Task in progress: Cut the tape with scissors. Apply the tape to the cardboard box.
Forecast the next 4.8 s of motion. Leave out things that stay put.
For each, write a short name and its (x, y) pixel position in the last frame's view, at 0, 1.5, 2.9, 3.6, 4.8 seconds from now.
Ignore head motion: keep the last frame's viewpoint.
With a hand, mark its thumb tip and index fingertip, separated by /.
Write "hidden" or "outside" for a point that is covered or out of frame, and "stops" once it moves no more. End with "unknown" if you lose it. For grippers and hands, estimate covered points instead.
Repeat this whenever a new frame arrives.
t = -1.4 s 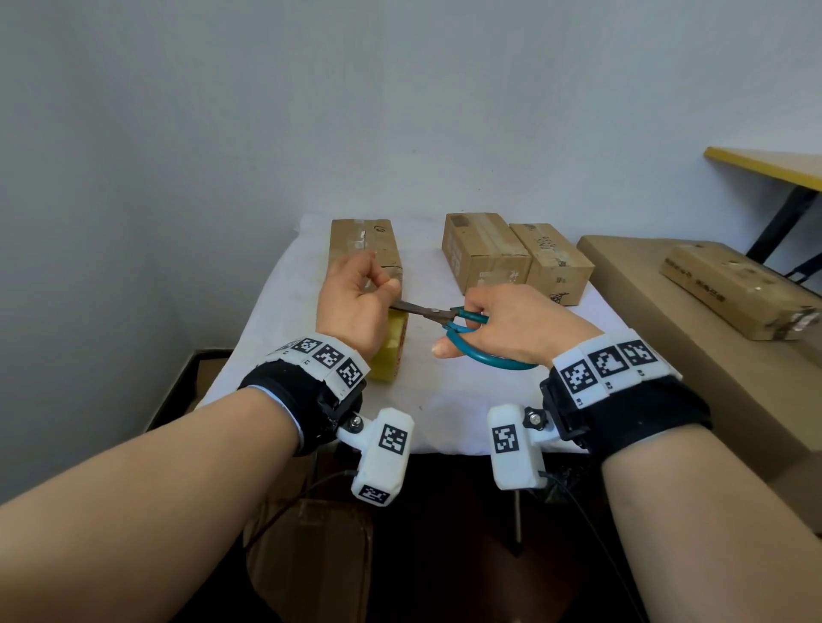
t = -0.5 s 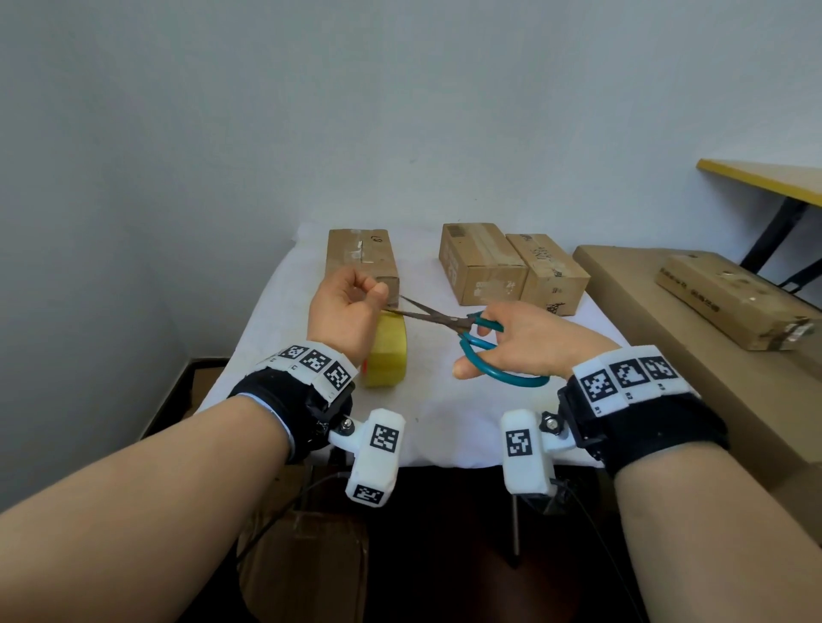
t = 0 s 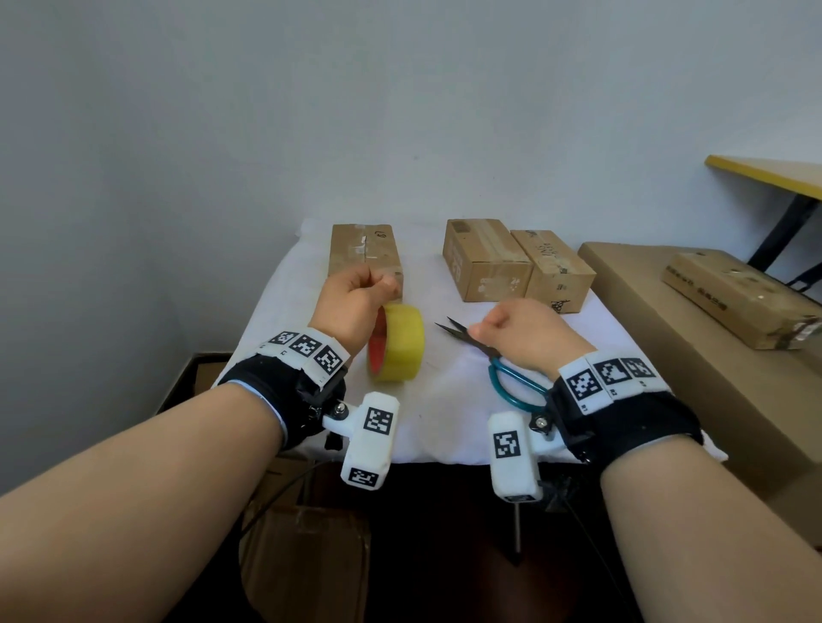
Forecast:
teal-handled scissors: (492, 355) (557, 368) stops
yellowish tape roll with red core: (396, 343) (500, 325) stops
small cardboard box with white logos: (366, 256) (366, 256) (366, 256) (374, 295) (374, 290)
strip of clear tape: hidden hidden (375, 250) (395, 282) (366, 306)
left hand: (395, 280)/(398, 289) (341, 237)/(389, 296) (333, 298)/(338, 250) (358, 310)/(358, 299) (359, 299)/(350, 296)
right hand: (470, 326)/(501, 346) (421, 276)/(429, 308) (385, 267)/(384, 260) (414, 280)/(413, 281) (368, 299)/(379, 312)

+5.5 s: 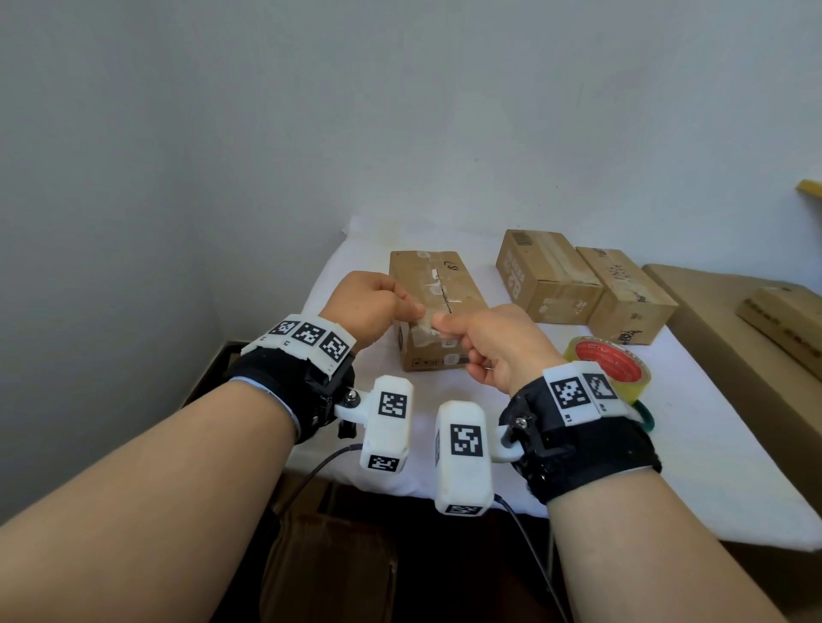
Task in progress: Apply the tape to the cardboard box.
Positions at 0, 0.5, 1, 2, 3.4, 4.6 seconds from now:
strip of clear tape: (428, 320) (428, 320) (429, 321) (425, 328) (445, 328) (442, 314)
left hand: (419, 314)/(414, 312) (422, 312)/(413, 311) (423, 312)/(414, 311) (417, 316)/(412, 294) (439, 324)/(426, 302) (430, 295)/(425, 298)
right hand: (434, 316)/(447, 324) (435, 318)/(444, 328) (437, 320)/(447, 326) (438, 319)/(443, 326) (448, 312)/(476, 302) (454, 299)/(478, 284)

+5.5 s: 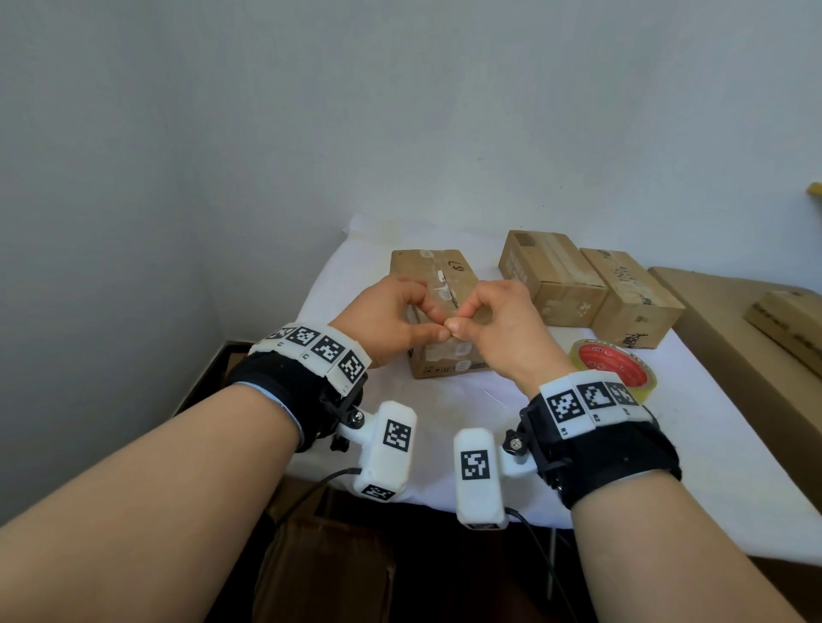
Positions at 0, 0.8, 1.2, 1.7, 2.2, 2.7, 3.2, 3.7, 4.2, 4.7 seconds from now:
left hand: (445, 331)/(442, 320) (439, 339)/(432, 323) (436, 342)/(434, 323) (426, 351)/(434, 323) (425, 344)/(436, 320) (432, 329)/(439, 321) (423, 326)/(437, 316) (424, 325)/(433, 285) (429, 331)/(431, 286) (422, 329)/(432, 294)
right hand: (447, 322)/(458, 322) (449, 330)/(452, 323) (438, 337)/(448, 328) (443, 346)/(445, 324) (435, 348)/(447, 318) (445, 357)/(447, 315) (438, 339)/(449, 315) (445, 345)/(448, 298) (431, 347)/(446, 303) (443, 349)/(445, 308)

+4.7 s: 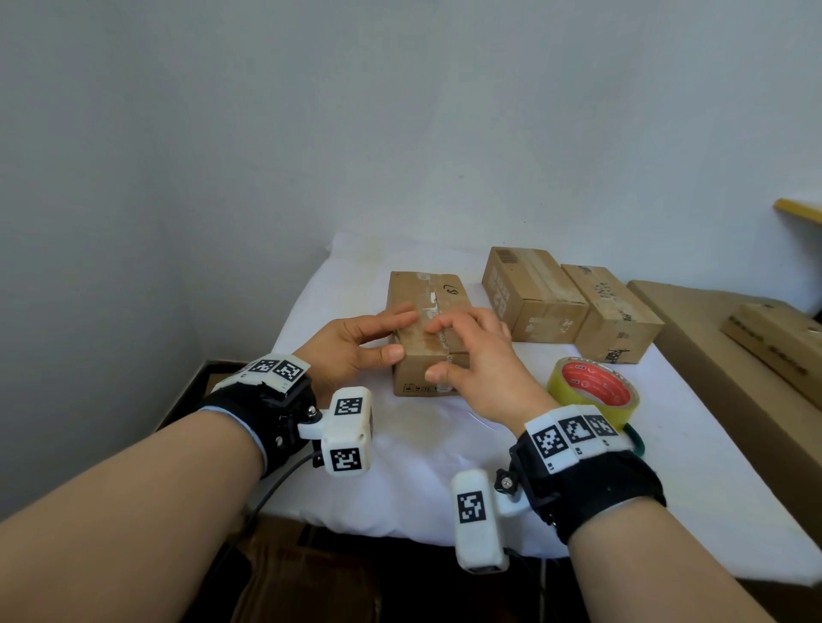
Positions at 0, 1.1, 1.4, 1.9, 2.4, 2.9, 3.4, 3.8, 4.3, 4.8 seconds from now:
small cardboard box with white logos: (430, 331) (431, 331) (429, 331) (429, 331) (426, 330) (430, 332) (437, 334) (429, 317) (421, 292) (432, 303)
left hand: (404, 351)/(414, 314) (403, 357)/(413, 315) (398, 363)/(411, 319) (416, 361)/(419, 322) (413, 362)/(418, 322) (393, 350)/(408, 314) (388, 318)/(392, 314) (393, 302)/(410, 309) (366, 261)/(395, 271) (432, 357)/(396, 255)
right hand: (426, 370)/(427, 329) (435, 334)/(431, 321) (409, 367)/(423, 328) (433, 376)/(423, 334) (450, 327)/(435, 317) (455, 329)/(446, 301) (481, 312)/(469, 319) (481, 292)/(470, 291) (473, 268)/(465, 250) (463, 292)/(461, 266)

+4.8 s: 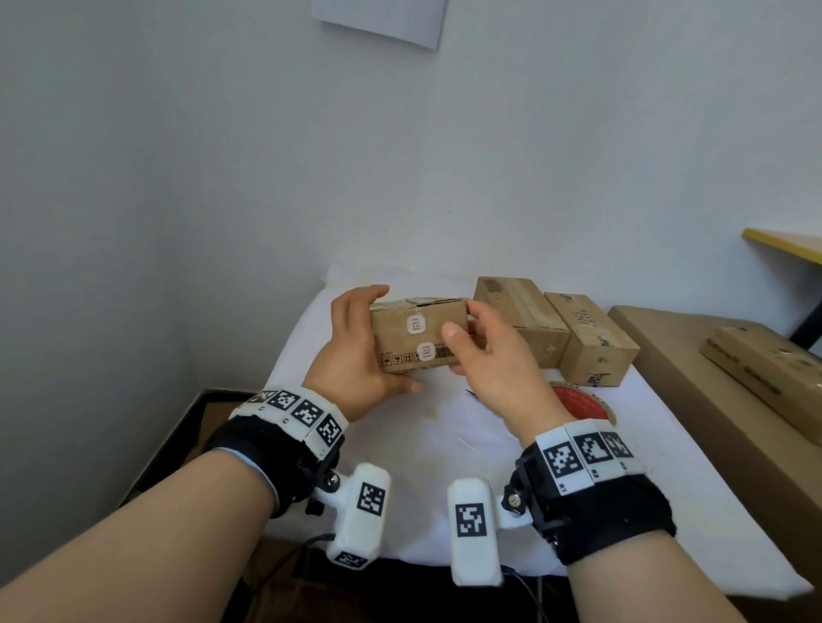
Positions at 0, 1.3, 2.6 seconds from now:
small cardboard box with white logos: (419, 333) (379, 315) (418, 330)
left hand: (420, 383)/(385, 289) (309, 303)/(325, 342) (388, 369)/(360, 319)
right hand: (446, 323)/(445, 299) (440, 316)/(444, 302) (431, 361)/(426, 362)

